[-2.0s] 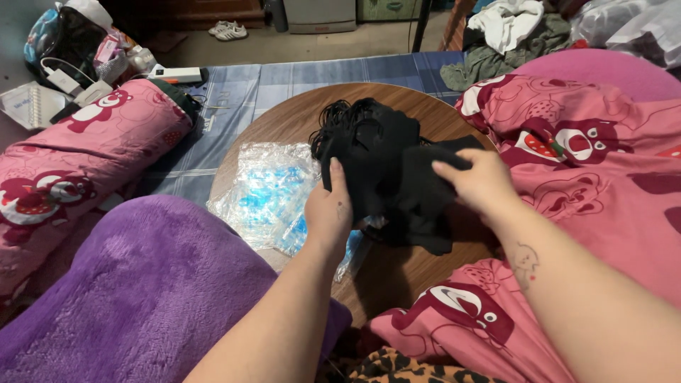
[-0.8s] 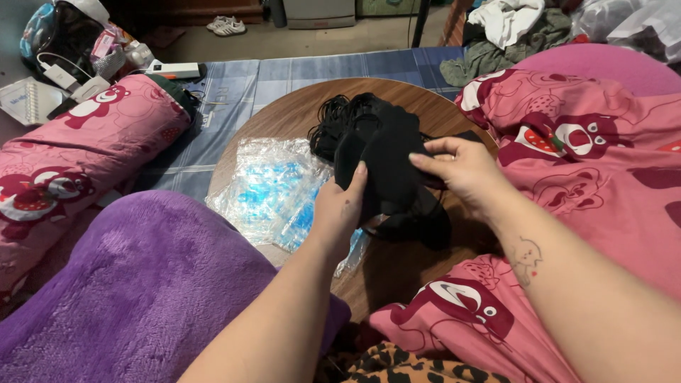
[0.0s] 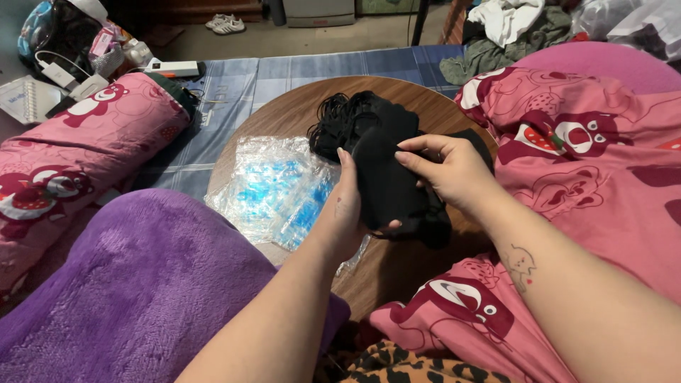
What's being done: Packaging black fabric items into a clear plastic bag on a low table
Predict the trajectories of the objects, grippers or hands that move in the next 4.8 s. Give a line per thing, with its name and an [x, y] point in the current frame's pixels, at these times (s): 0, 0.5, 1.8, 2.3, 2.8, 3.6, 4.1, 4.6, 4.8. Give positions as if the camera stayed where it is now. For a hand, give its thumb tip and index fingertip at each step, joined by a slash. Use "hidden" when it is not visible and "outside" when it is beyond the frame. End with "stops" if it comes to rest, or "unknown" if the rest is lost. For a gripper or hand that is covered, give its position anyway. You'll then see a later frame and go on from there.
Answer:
stack of black face masks: [387, 183] [389, 184] [388, 186] [384, 181] [357, 170] [362, 174] stops
black face mask: hidden hidden hidden hidden [415, 215] [418, 208] [425, 209] [424, 188] [413, 203]
left hand: [344, 137]/[382, 162] [382, 157]/[391, 177] [396, 195]/[400, 209] [386, 166]/[385, 194] [335, 143]/[345, 168] [346, 151]/[358, 177] [348, 157]/[362, 182] stops
right hand: [397, 157]/[398, 146] [395, 154]/[395, 141] [371, 171]/[370, 148] [391, 158]/[395, 148] [399, 164]/[403, 156] [414, 217]/[439, 193] [423, 210]/[436, 189] [435, 161]/[438, 152] [415, 179]/[413, 168]

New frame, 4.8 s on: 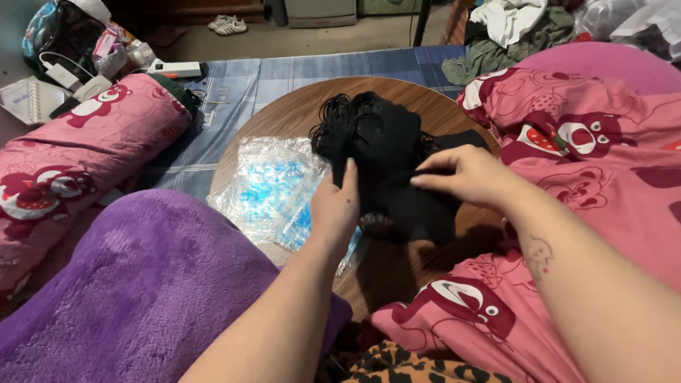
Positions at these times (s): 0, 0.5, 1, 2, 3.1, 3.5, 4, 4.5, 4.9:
stack of black face masks: [366, 172] [381, 178] [363, 175] [393, 184] [389, 185] [387, 183] [362, 170] [363, 172] [367, 173]
black face mask: [415, 204] [419, 203] [399, 170] [395, 182] hidden hidden hidden hidden hidden
left hand: [351, 159]/[359, 185] [402, 178]/[393, 197] [370, 156]/[370, 176] [389, 160]/[393, 180] [401, 208]/[402, 216] [388, 173]/[392, 202] [347, 154]/[359, 181] [351, 157]/[360, 185] [353, 156]/[363, 185]
right hand: [416, 180]/[415, 169] [408, 183]/[411, 171] [419, 158]/[426, 151] [403, 157]/[401, 147] [377, 174]/[378, 161] [384, 164]/[401, 161] [401, 206]/[426, 189] [413, 233]/[443, 203] [431, 219]/[443, 202]

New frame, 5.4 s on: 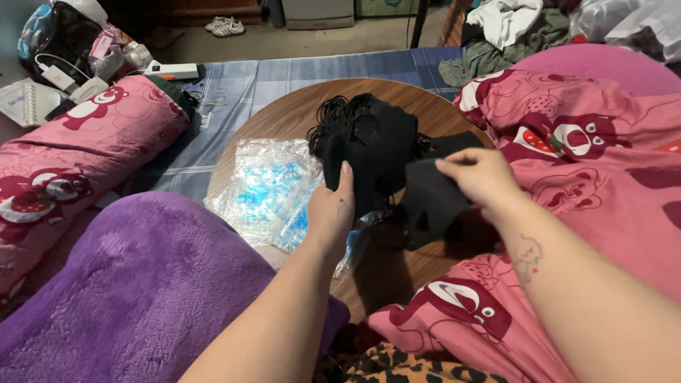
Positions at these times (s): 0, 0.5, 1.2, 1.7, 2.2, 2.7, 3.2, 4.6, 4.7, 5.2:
stack of black face masks: [360, 174] [371, 176] [362, 178] [385, 182] [383, 189] [389, 184] [387, 185] [359, 173] [360, 174] [365, 176]
black face mask: [434, 196] [416, 197] [400, 168] [453, 113] [390, 179] [389, 182] hidden hidden hidden hidden
black face mask: hidden [432, 225] [432, 225] [432, 225] [432, 225] [432, 225] hidden [425, 211] stops
left hand: [349, 159]/[359, 189] [378, 161]/[379, 195] [369, 155]/[375, 182] [357, 149]/[375, 184] [337, 144]/[371, 169] [387, 163]/[392, 189] [400, 180]/[393, 201] [345, 151]/[355, 182] [348, 152]/[358, 183] [353, 153]/[361, 186]
right hand: [436, 166]/[444, 161] [410, 169]/[415, 164] [418, 152]/[423, 161] [472, 94]/[469, 95] [393, 157]/[397, 140] [391, 153]/[395, 139] [389, 154]/[389, 129] [409, 224]/[441, 194] [412, 229]/[449, 194] [419, 231]/[445, 201]

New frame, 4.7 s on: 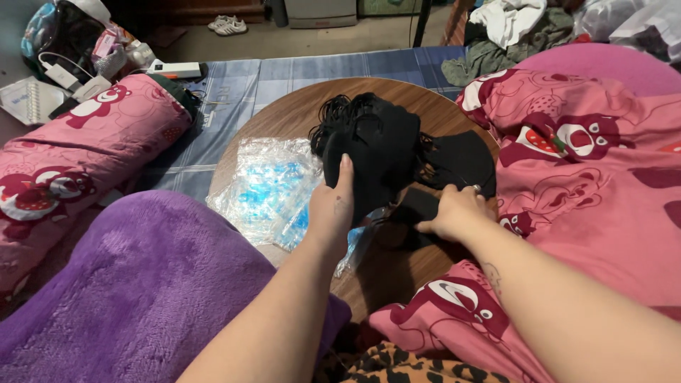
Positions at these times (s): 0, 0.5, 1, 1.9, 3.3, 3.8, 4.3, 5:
stack of black face masks: [362, 173] [366, 175] [364, 173] [369, 177] [401, 194] [403, 189] [404, 190] [411, 174]
black face mask: [426, 213] [429, 213] [425, 165] [415, 179] hidden hidden hidden hidden
left hand: [350, 152]/[359, 183] [354, 153]/[363, 186] [354, 155]/[363, 189] [387, 157]/[385, 181] [393, 151]/[402, 181] [407, 175]/[404, 192] [405, 174]/[404, 195] [365, 181]/[347, 210]
right hand: [414, 229]/[451, 194] [420, 231]/[446, 201] [432, 152]/[445, 147] [426, 129]/[433, 139] [395, 154]/[397, 134] [396, 160]/[397, 140] [398, 161]/[400, 147] [408, 150]/[412, 154]

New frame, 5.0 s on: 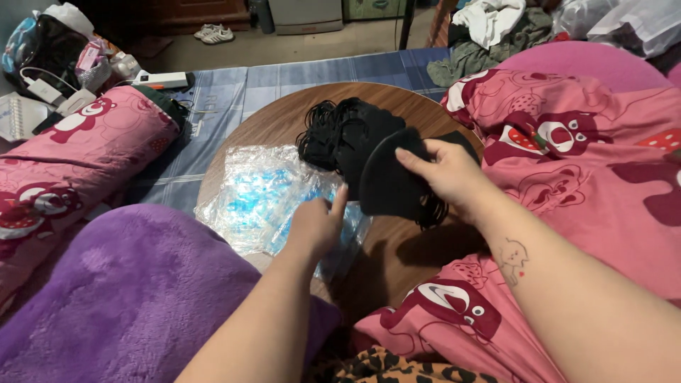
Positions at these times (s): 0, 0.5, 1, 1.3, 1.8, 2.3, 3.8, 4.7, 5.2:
stack of black face masks: [398, 177] [400, 170] [400, 170] [399, 178] [372, 179] [390, 189] [419, 148] [390, 187] [373, 177]
clear plastic bag: [311, 223] [318, 220] [319, 217] [314, 232] [319, 200] [347, 214] [356, 187] [295, 143] [354, 165]
left hand: [352, 185]/[336, 215] [350, 252]/[324, 233] [337, 245]/[331, 245] [278, 204]/[270, 208] [329, 174]/[320, 173] [347, 204]/[316, 194] [340, 160]/[324, 219] [269, 128]/[284, 133] [348, 173]/[353, 163]
right hand: [394, 153]/[398, 156] [401, 142]/[403, 148] [402, 144]/[403, 148] [399, 153]/[399, 156] [380, 147]/[364, 157] [390, 160]/[380, 181] [445, 104]/[423, 107] [384, 163]/[387, 161] [377, 195]/[363, 185]

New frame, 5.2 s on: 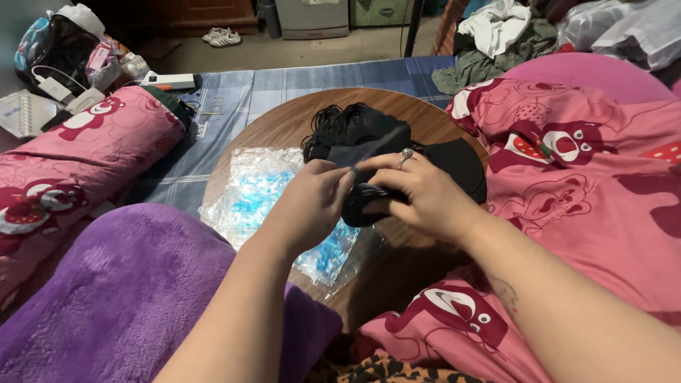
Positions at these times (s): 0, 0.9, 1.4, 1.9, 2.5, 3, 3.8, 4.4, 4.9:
stack of black face masks: [379, 183] [387, 209] [400, 190] [393, 196] [385, 183] [389, 183] [362, 164] [387, 157] [378, 164]
clear plastic bag: [362, 170] [378, 181] [362, 171] [371, 172] [385, 178] [394, 185] [366, 158] [391, 150] [378, 159]
left hand: [354, 179]/[359, 168] [366, 175]/[371, 146] [369, 178]/[379, 160] [393, 187]/[395, 173] [447, 217]/[446, 195] [338, 166]/[334, 179] [323, 142]/[336, 154] [319, 135]/[341, 146] [369, 156]/[366, 167]
right hand: [382, 200]/[369, 190] [371, 179]/[369, 186] [390, 169]/[384, 176] [385, 176]/[388, 182] [399, 176]/[396, 180] [386, 186]/[390, 171] [429, 147]/[426, 173] [413, 132]/[399, 137] [407, 134]/[394, 147]

